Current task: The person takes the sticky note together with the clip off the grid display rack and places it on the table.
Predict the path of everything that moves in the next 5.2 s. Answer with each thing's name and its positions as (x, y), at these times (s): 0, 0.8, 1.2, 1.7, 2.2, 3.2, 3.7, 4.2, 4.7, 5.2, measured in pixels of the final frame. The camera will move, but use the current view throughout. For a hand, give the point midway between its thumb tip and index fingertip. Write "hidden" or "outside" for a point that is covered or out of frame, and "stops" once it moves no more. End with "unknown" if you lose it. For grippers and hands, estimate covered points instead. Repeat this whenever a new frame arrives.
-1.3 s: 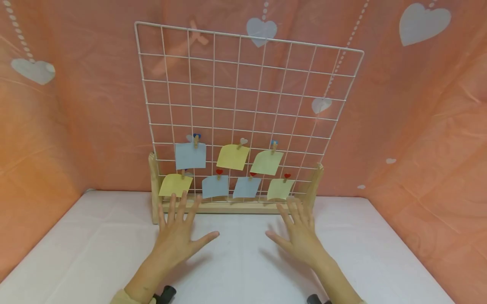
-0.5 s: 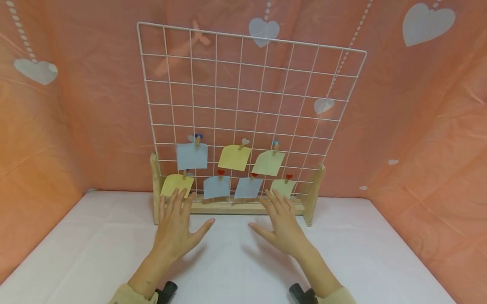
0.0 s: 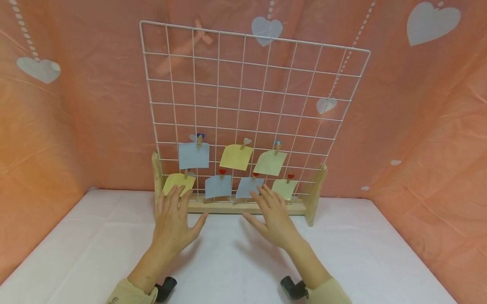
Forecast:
blue sticky note: (194, 155) (194, 155) (194, 155) (194, 155) (194, 155) (193, 155) (193, 156) (194, 157) (194, 160) (191, 167)
wooden clip with dark blue heart: (200, 139) (200, 139) (200, 139) (200, 139) (200, 139) (199, 138) (199, 138) (200, 139) (209, 138) (216, 145)
left hand: (196, 203) (183, 191) (179, 183) (178, 173) (176, 163) (176, 152) (177, 150) (177, 152) (176, 156) (173, 161)
right hand: (244, 203) (238, 186) (231, 176) (220, 163) (208, 147) (196, 135) (195, 134) (196, 136) (204, 136) (212, 143)

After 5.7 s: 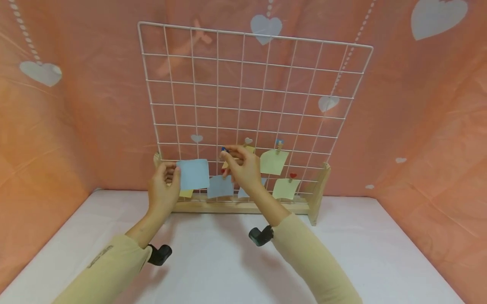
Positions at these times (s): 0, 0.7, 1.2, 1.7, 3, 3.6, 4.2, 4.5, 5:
blue sticky note: (193, 174) (196, 185) (197, 192) (193, 198) (184, 211) (181, 217) (174, 228) (172, 235) (168, 240)
wooden clip with dark blue heart: (224, 152) (233, 163) (246, 172) (259, 178) (291, 197) (299, 204) (304, 214) (306, 219) (307, 225)
left hand: (175, 167) (178, 177) (178, 183) (173, 191) (164, 203) (160, 209) (156, 217) (155, 224) (151, 228)
right hand: (219, 150) (230, 164) (243, 172) (256, 179) (288, 197) (295, 204) (301, 211) (303, 215) (304, 224)

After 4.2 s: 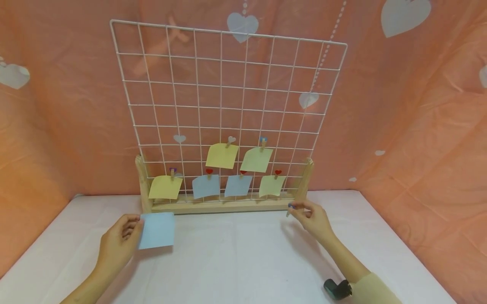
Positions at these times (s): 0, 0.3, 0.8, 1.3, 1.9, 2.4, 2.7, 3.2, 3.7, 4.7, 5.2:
blue sticky note: (157, 231) (155, 238) (151, 243) (149, 249) (144, 250) (144, 250) (144, 250) (134, 247) stops
wooden clip with dark blue heart: (289, 209) (292, 215) (293, 221) (294, 227) (298, 232) (300, 233) (300, 233) (300, 233) (300, 233) (300, 233) hidden
left hand: (139, 221) (139, 228) (136, 232) (134, 239) (132, 241) (132, 245) (131, 243) (134, 233) (149, 224) (178, 199) (185, 193)
right hand: (287, 208) (289, 211) (291, 219) (292, 227) (295, 228) (298, 228) (299, 229) (297, 223) (292, 212) (275, 195) (266, 187)

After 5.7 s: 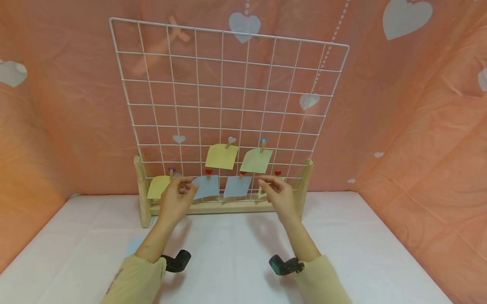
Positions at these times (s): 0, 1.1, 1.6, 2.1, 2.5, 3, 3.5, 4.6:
yellow sticky note: (221, 156) (221, 156) (221, 156) (222, 157) (222, 157) (222, 158) (220, 161) (213, 178)
wooden clip with white heart: (231, 143) (231, 143) (231, 143) (231, 143) (230, 143) (232, 145) (236, 145) (252, 156)
left hand: (191, 183) (203, 165) (205, 161) (207, 160) (207, 159) (208, 161) (205, 163) (197, 181)
right hand: (256, 181) (242, 157) (235, 147) (228, 141) (228, 139) (227, 141) (235, 141) (250, 155)

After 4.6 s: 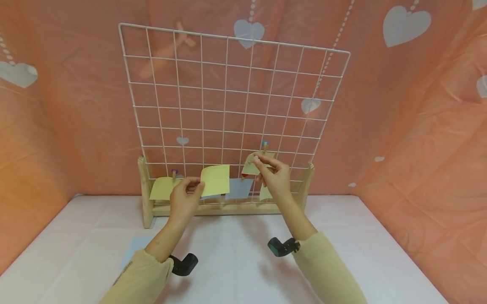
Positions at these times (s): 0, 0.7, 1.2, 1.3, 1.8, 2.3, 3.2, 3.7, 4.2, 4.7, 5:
yellow sticky note: (215, 180) (216, 190) (209, 197) (209, 198) (206, 210) (202, 217) (194, 235) (192, 242) (192, 247) (193, 247) (200, 246)
wooden clip with white heart: (253, 159) (263, 174) (272, 184) (275, 186) (285, 195) (292, 202) (293, 221) (292, 224) (293, 226) stops
left hand: (200, 182) (200, 193) (193, 199) (192, 201) (189, 212) (185, 219) (177, 235) (175, 241) (174, 248) (175, 247) (177, 239)
right hand: (252, 158) (262, 171) (270, 182) (272, 183) (283, 193) (289, 200) (292, 217) (291, 220) (292, 223) (293, 224) (294, 220)

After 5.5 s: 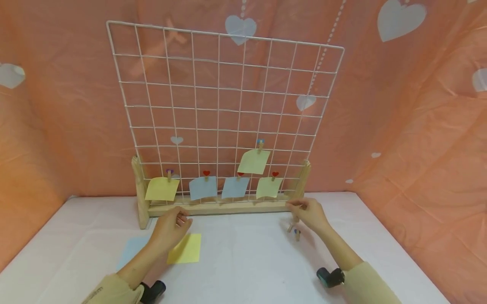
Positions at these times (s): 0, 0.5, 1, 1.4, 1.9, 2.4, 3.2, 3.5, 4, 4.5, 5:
green sticky note: (253, 161) (253, 161) (253, 161) (253, 161) (253, 161) (253, 161) (256, 165) (255, 165) (252, 169) (247, 177) (244, 187)
wooden clip with light blue heart: (260, 145) (260, 145) (260, 145) (260, 145) (260, 145) (260, 145) (260, 146) (260, 146) (268, 144) (272, 153) (277, 165)
left hand: (187, 218) (206, 192) (219, 179) (225, 173) (230, 165) (240, 160) (243, 162) (242, 163) (238, 168) (233, 175) (231, 183)
right hand: (285, 205) (279, 179) (273, 165) (269, 155) (263, 144) (260, 142) (258, 143) (258, 143) (266, 141) (270, 151) (276, 163)

